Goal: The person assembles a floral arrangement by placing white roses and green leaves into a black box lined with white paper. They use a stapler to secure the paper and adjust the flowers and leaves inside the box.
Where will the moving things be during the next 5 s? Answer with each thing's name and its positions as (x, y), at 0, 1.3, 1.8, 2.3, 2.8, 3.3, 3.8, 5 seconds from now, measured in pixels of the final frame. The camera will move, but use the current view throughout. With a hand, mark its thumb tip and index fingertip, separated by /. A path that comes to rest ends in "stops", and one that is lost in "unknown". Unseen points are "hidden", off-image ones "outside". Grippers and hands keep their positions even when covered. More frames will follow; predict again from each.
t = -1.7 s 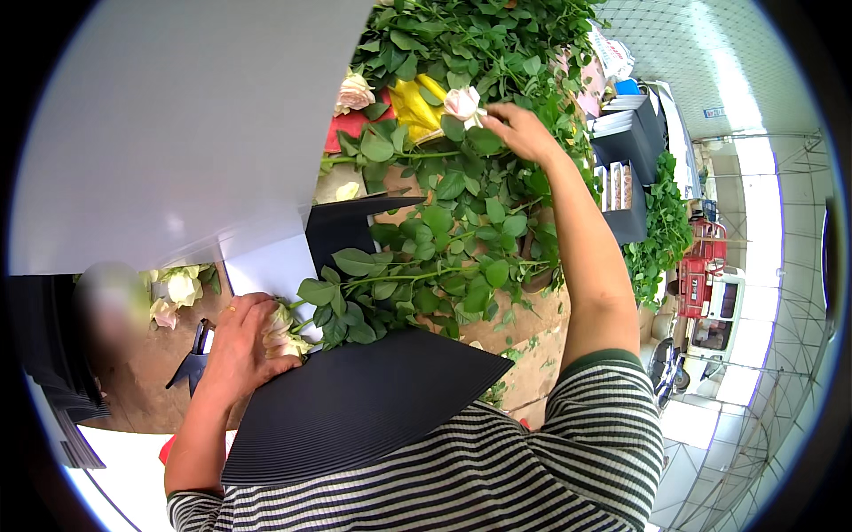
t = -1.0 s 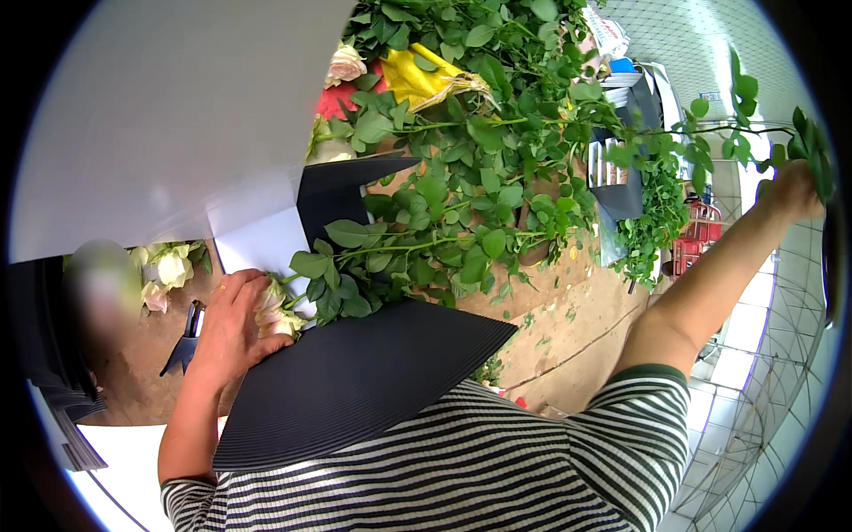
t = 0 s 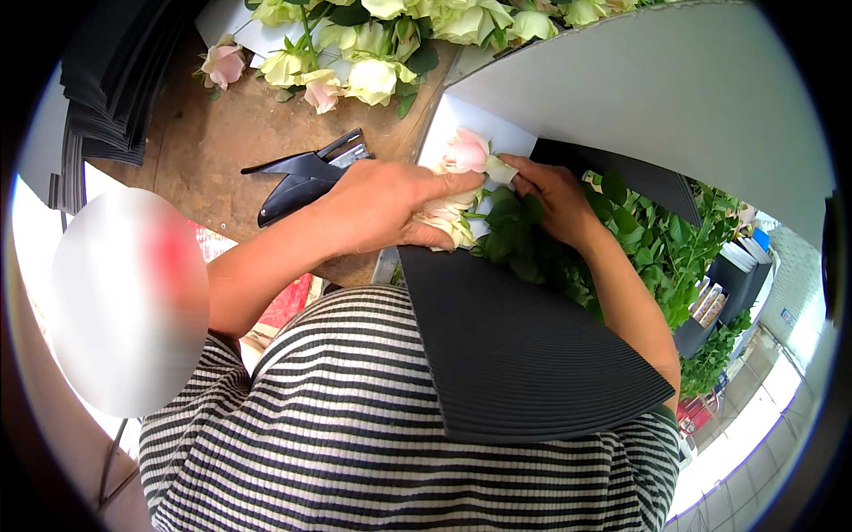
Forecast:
white paper strip: (626, 93) (626, 93) (626, 93) (626, 93) (626, 93) (626, 93) (626, 93) (525, 348)
pale pink rose: (499, 170) (515, 185) (466, 145) (460, 154) (463, 151) (473, 157) hidden hidden
cream white rose: hidden (745, 399) (619, 253) (577, 193) (497, 125) (500, 132) (505, 135) hidden
left hand: (446, 237)/(480, 174) (424, 230)/(459, 165) (438, 238)/(459, 180) (446, 241)/(475, 176) (450, 240)/(475, 174) (451, 244)/(478, 176) (470, 214)/(477, 149) (452, 240)/(472, 226)
right hand: (520, 180)/(501, 157) (756, 446)/(758, 439) (723, 355)/(723, 333) (676, 271)/(678, 239) (547, 154)/(534, 135) (531, 157)/(523, 140) (537, 160)/(529, 140) (507, 285)/(485, 262)

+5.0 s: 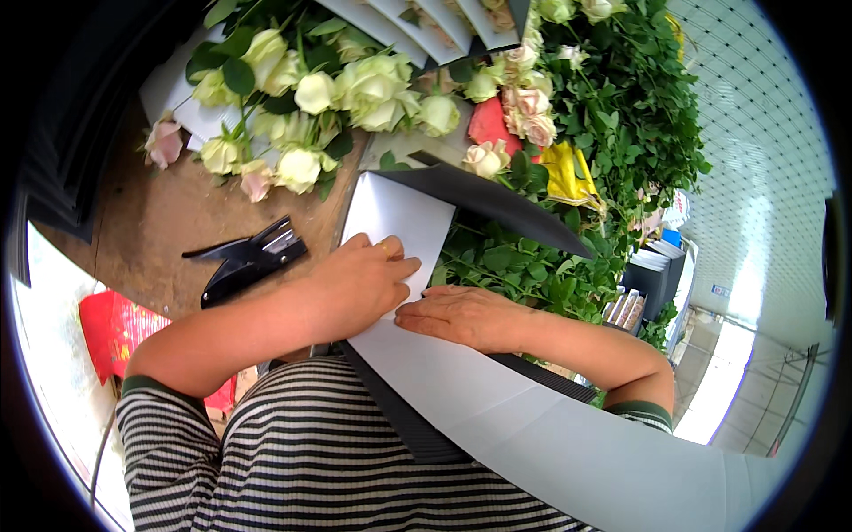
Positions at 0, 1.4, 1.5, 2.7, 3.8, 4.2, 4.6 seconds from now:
white paper strip: (459, 388) (455, 388) (480, 398) stops
peach rose: hidden (452, 310) (447, 318) (454, 320) (416, 323) (433, 323) (426, 325)
cream white rose: hidden hidden hidden (751, 322) (415, 296) (419, 287) (411, 282)
bunch of three peach roses: hidden hidden hidden hidden hidden (638, 37) (609, 58)
left hand: (376, 308)/(392, 293) (436, 234)/(423, 256) (431, 283)/(406, 288) (370, 322)/(375, 302) (379, 317)/(423, 265) (378, 331)/(396, 290) (377, 329)/(389, 296)
right hand: (431, 338)/(408, 323) (502, 331)/(480, 309) (488, 327)/(465, 310) (787, 328)/(789, 324) (451, 303)/(420, 285) (671, 61)/(671, 50) (616, 85)/(621, 59)

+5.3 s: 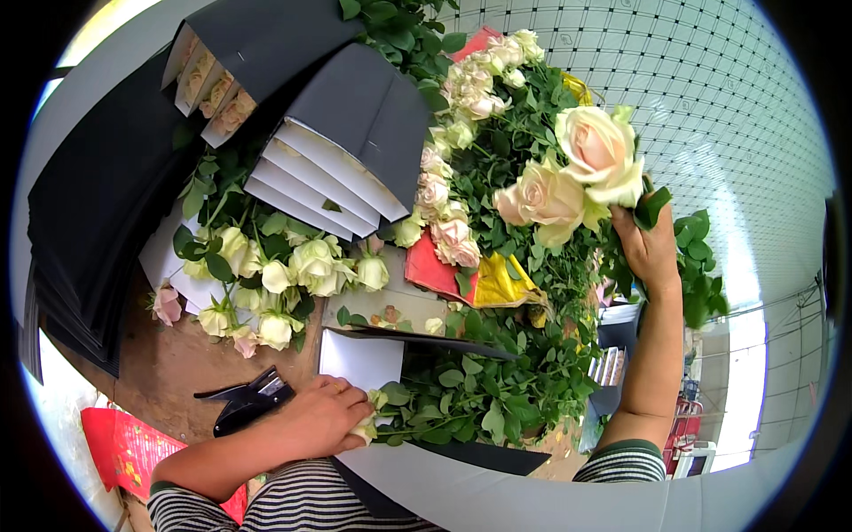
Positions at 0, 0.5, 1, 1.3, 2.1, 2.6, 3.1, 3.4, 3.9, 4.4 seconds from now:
white paper strip: (459, 492) (459, 492) (459, 492) (459, 492) (459, 492) (459, 492) (459, 492) (459, 492) (459, 492) (449, 350)
bunch of three peach roses: (599, 193) (433, 393) (393, 380) (391, 373) (389, 367) (389, 364) (380, 366) (380, 365) (379, 373) (354, 363)
left hand: (360, 442)/(368, 410) (358, 440)/(364, 413) (375, 436)/(355, 414) (379, 432)/(363, 410) (369, 437)/(388, 414) (365, 442)/(379, 414) (360, 436)/(370, 412) (361, 439)/(372, 415) (358, 443)/(375, 415) (357, 372)/(373, 354)
right hand: (608, 202)/(615, 173) (458, 406)/(454, 384) (449, 389)/(452, 372) (410, 397)/(404, 388) (402, 396)/(404, 393) (410, 367)/(402, 359) (403, 372)/(394, 362) (404, 352)/(391, 343) (423, 386)/(410, 352) (512, 375)/(504, 353)

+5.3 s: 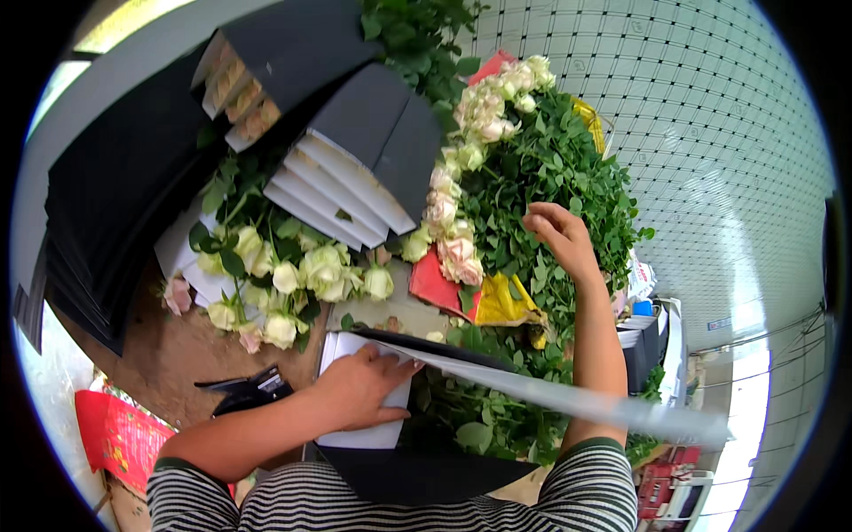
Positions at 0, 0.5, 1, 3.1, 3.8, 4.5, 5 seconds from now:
white paper strip: (459, 370) (388, 348) (417, 259) (462, 304) (486, 285) stops
cream pink rose: hidden (504, 172) (690, 233) (737, 397) (406, 445) (423, 446) (389, 442)
blush white rose: hidden hidden hidden hidden hidden (740, 330) (486, 373)
left hand: (402, 413)/(412, 360) (381, 407)/(379, 353) (383, 412)/(395, 344) (390, 379)/(396, 335) (354, 450)/(354, 435) (350, 450)/(355, 434) (363, 447)/(364, 428)
right hand: (537, 219)/(531, 208) (515, 178)/(511, 165) (679, 222)/(677, 221) (756, 407)/(760, 390) (470, 434)/(451, 413) (763, 326)/(768, 317) (580, 418)/(578, 406)

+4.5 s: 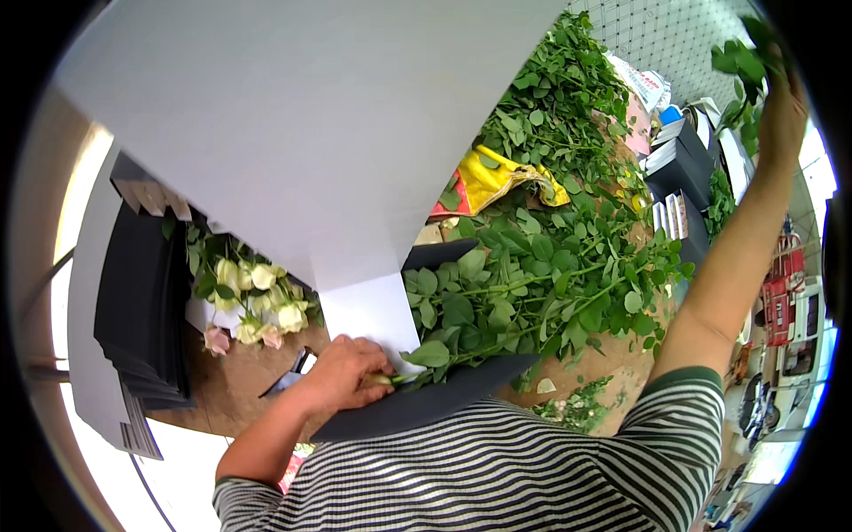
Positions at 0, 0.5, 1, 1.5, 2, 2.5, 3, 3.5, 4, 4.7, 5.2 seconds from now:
cream pink rose: (459, 362) (419, 371) (419, 373) (399, 378) hidden hidden hidden hidden hidden hidden hidden
blush white rose: (752, 73) (499, 257) (443, 311) (397, 361) (420, 360) (406, 369) (425, 354) (413, 351) (407, 354) (390, 365) (380, 371)
cream white rose: hidden hidden hidden hidden hidden (445, 54) (726, 109) (473, 296) (395, 321) (395, 337) hidden
left hand: (387, 393)/(385, 376) (398, 386)/(393, 367) (384, 391)/(391, 376) (376, 389)/(375, 344) (382, 394)/(381, 360) (388, 399)/(386, 368) (379, 393)/(383, 358) (388, 388)/(392, 353) (384, 395)/(388, 355) (390, 389)/(375, 333) (383, 407)/(365, 351)

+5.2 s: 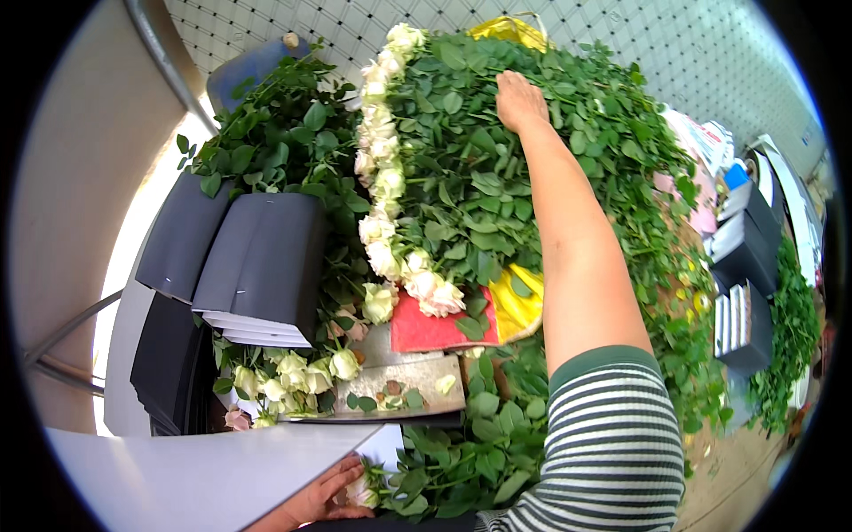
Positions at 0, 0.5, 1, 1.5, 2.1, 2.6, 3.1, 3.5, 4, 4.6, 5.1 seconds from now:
blush white rose: (373, 489) (367, 489) (371, 489) (379, 482) (393, 473) (388, 484) (387, 485) (375, 487) (380, 487) (373, 490) (375, 494)
pair of blush roses: (479, 86) (478, 95) (479, 88) (730, 20) (429, 401) (437, 423) (371, 431) (371, 437) (369, 433) (355, 441) (364, 437)
left hand: (370, 518)/(361, 472) (362, 508)/(359, 463) (366, 515)/(360, 468) (378, 506)/(371, 458) (384, 483)/(380, 451) (385, 504)/(375, 464) (386, 506)/(378, 463) (378, 505)/(372, 467) (381, 503)/(377, 467) (359, 467)/(371, 458) (368, 477)/(373, 459)
right hand: (502, 92)/(502, 81) (511, 112)/(511, 104) (520, 96)/(529, 75) (732, 35)/(731, 15) (561, 414)/(529, 404) (554, 424)/(516, 382) (402, 438)/(391, 437) (407, 437)/(396, 440) (400, 417)/(382, 411) (396, 460)/(376, 449) (412, 467)/(409, 459)

